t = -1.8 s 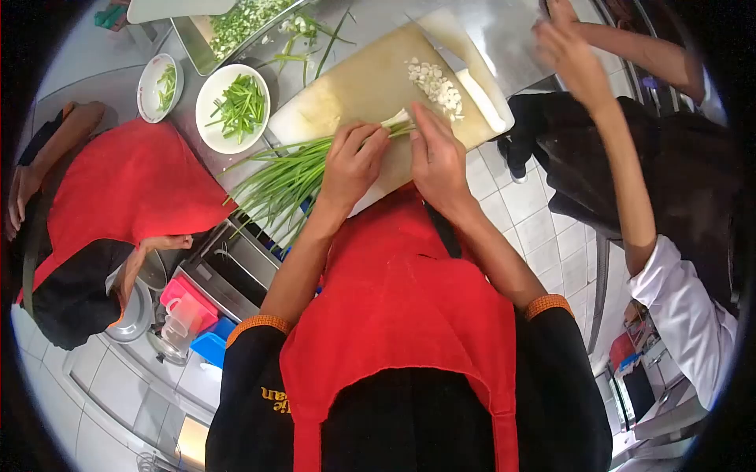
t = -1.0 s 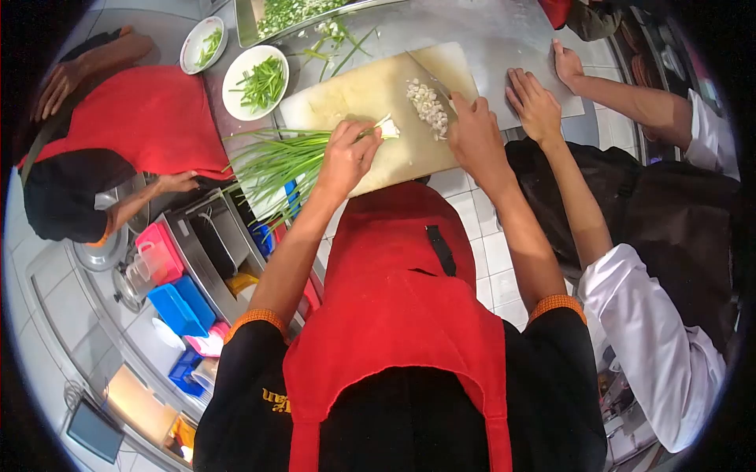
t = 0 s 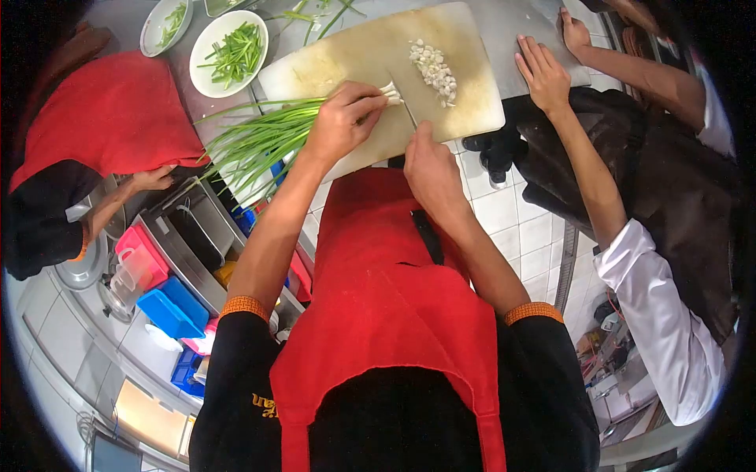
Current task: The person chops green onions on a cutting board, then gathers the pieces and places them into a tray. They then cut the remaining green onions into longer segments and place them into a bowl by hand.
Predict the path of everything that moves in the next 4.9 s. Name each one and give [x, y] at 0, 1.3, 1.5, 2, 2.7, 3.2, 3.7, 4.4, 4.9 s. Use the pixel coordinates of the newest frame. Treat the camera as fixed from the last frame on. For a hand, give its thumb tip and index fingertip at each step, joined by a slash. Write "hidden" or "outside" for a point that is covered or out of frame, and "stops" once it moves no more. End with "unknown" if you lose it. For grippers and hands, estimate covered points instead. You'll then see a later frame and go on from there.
white-handled kitchen knife: [412, 119] [421, 139] [414, 131] [424, 155] [416, 146] [405, 130] [415, 150] [416, 155] [397, 131]
left hand: [381, 108]/[383, 100] [382, 107]/[383, 105] [380, 107]/[381, 105] [380, 106]/[382, 101] [378, 108]/[378, 105] [379, 108]/[375, 109] [375, 109]/[372, 110] [373, 108]/[372, 108] [371, 105]/[364, 110]
right hand: [411, 141]/[422, 140] [423, 163]/[434, 161] [415, 155]/[425, 152] [429, 181]/[437, 180] [418, 170]/[426, 168] [404, 150]/[414, 147] [417, 173]/[425, 174] [419, 179]/[427, 179] [403, 153]/[411, 149]

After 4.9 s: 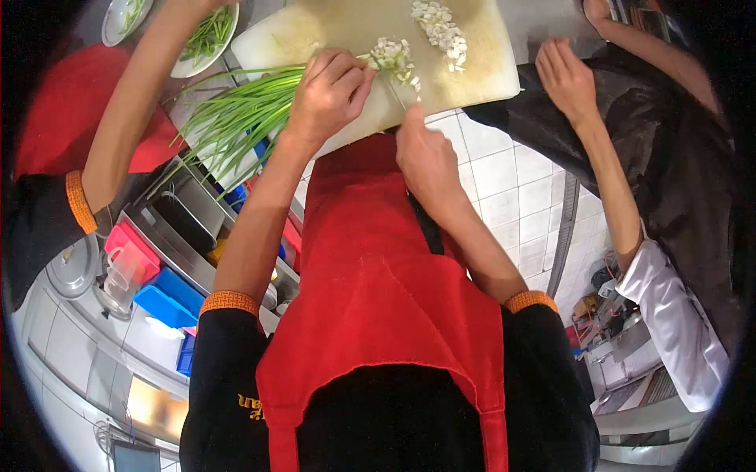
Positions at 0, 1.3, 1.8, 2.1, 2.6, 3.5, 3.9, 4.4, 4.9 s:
white-handled kitchen knife: [400, 103] [409, 131] [400, 119] [399, 119] [399, 123] [386, 107] [402, 140] [387, 119] [397, 138]
left hand: [369, 74]/[361, 80] [363, 83]/[367, 80] [364, 85]/[368, 82] [363, 84]/[367, 82] [359, 86]/[359, 84] [357, 85]/[356, 85] [353, 86]/[357, 82] stops
right hand: [406, 128]/[416, 124] [413, 159]/[422, 156] [404, 141]/[412, 141] [401, 142]/[410, 139] [401, 146]/[412, 145] [388, 135]/[399, 133] [407, 172]/[419, 171] [393, 145]/[404, 144] [405, 172]/[413, 169]

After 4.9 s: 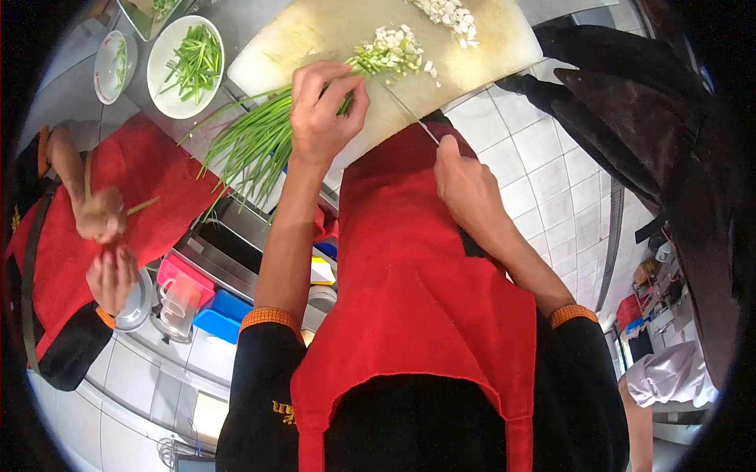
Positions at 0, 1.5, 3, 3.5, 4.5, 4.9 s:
white-handled kitchen knife: [424, 127] [386, 105] [384, 64] [457, 35] [450, 64] [450, 68]
bunch of green onions: [269, 124] [257, 161] [274, 160] [290, 115] [312, 116] [310, 115]
pile of chopped green onion pieces: [389, 53] [385, 55] [421, 14] stops
left hand: [359, 83]/[360, 79] [334, 112]/[326, 102] [357, 123]/[358, 113] [402, 63]/[364, 27] [351, 50]/[351, 38] [363, 55]/[350, 34]
right hand: [439, 162]/[448, 158] [405, 128]/[416, 120] [401, 84]/[417, 79] [468, 63]/[484, 61] [461, 88]/[460, 79] [461, 92]/[464, 80]

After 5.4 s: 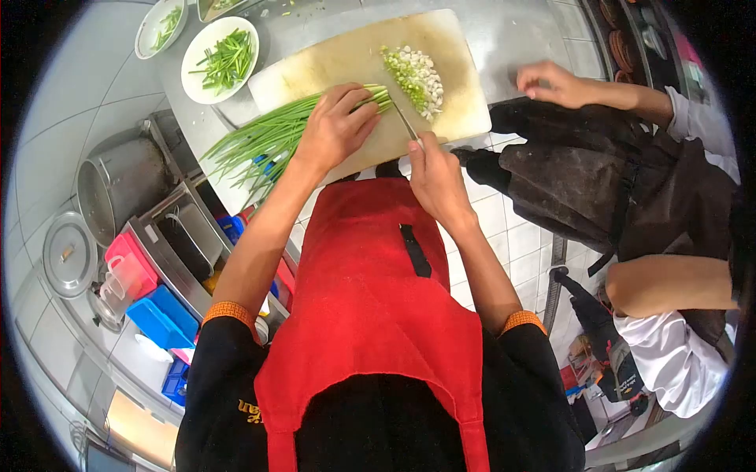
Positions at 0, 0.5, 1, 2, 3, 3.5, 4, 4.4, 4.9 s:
white-handled kitchen knife: [409, 127] [414, 127] [409, 135] [406, 133] [407, 132] [408, 130] [422, 128] [457, 138] [458, 147]
left hand: [375, 118]/[373, 107] [369, 119]/[372, 108] [375, 124]/[373, 110] [362, 120]/[371, 112] [365, 122]/[375, 112] [365, 122]/[376, 111] [377, 114]/[378, 102] outside outside
right hand: [414, 144]/[419, 143] [417, 146]/[422, 144] [414, 158]/[421, 149] [408, 155]/[414, 153] [406, 151]/[415, 150] [407, 150]/[417, 158] [408, 139]/[427, 150] [433, 159]/[445, 164] [430, 169]/[439, 176]

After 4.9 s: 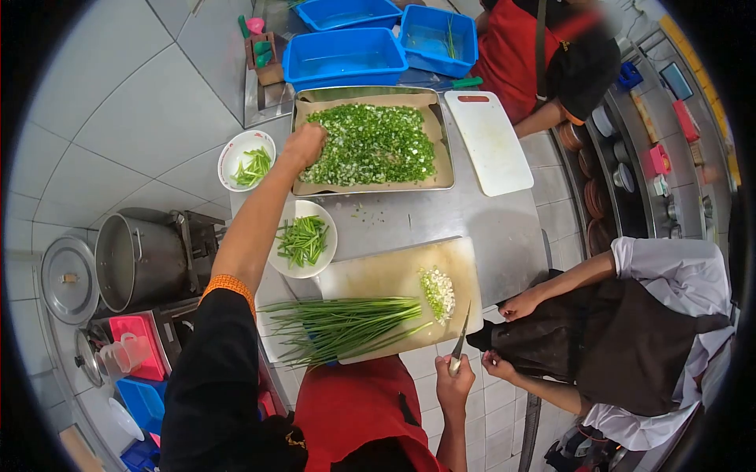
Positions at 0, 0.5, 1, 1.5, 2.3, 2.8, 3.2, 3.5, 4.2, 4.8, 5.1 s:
white-handled kitchen knife: [459, 345] [469, 321] [460, 324] [475, 331] [500, 316] [500, 310] [480, 295] [479, 299] [451, 329] [441, 319] [436, 318]
bunch of green onions: [343, 322] [343, 322] [343, 322] [343, 322] [343, 322] [343, 322] [343, 322] [343, 322] [345, 317] [326, 321] [326, 321]
left hand: [316, 143]/[320, 140] [385, 244]/[383, 241] [437, 349]/[444, 341] [456, 360]/[455, 353] [477, 336]/[476, 329] [476, 322]/[474, 315] [454, 298]/[452, 290] [447, 287]/[445, 282] [404, 334]/[403, 331] [407, 329]/[414, 321] [408, 321]/[408, 315]
right hand: [439, 359]/[445, 363] [443, 337]/[449, 338] [440, 343]/[439, 345] [456, 347]/[455, 354] [481, 333]/[477, 337] [484, 317]/[479, 319] [469, 304]/[468, 310] [473, 312]/[472, 311] [452, 345]/[452, 336] [442, 340]/[436, 329] [437, 334]/[441, 328]

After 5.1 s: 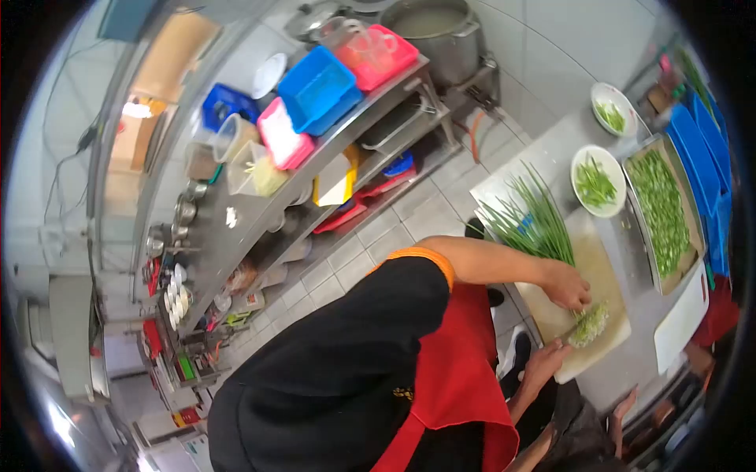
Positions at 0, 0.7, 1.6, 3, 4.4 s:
white-handled kitchen knife: [569, 332] [564, 327] [561, 327] [540, 334] [541, 327]
right hand: [557, 340]/[558, 342] [553, 332]/[555, 336] [553, 331]/[552, 336] [525, 340]/[525, 346] [526, 334]/[528, 338]

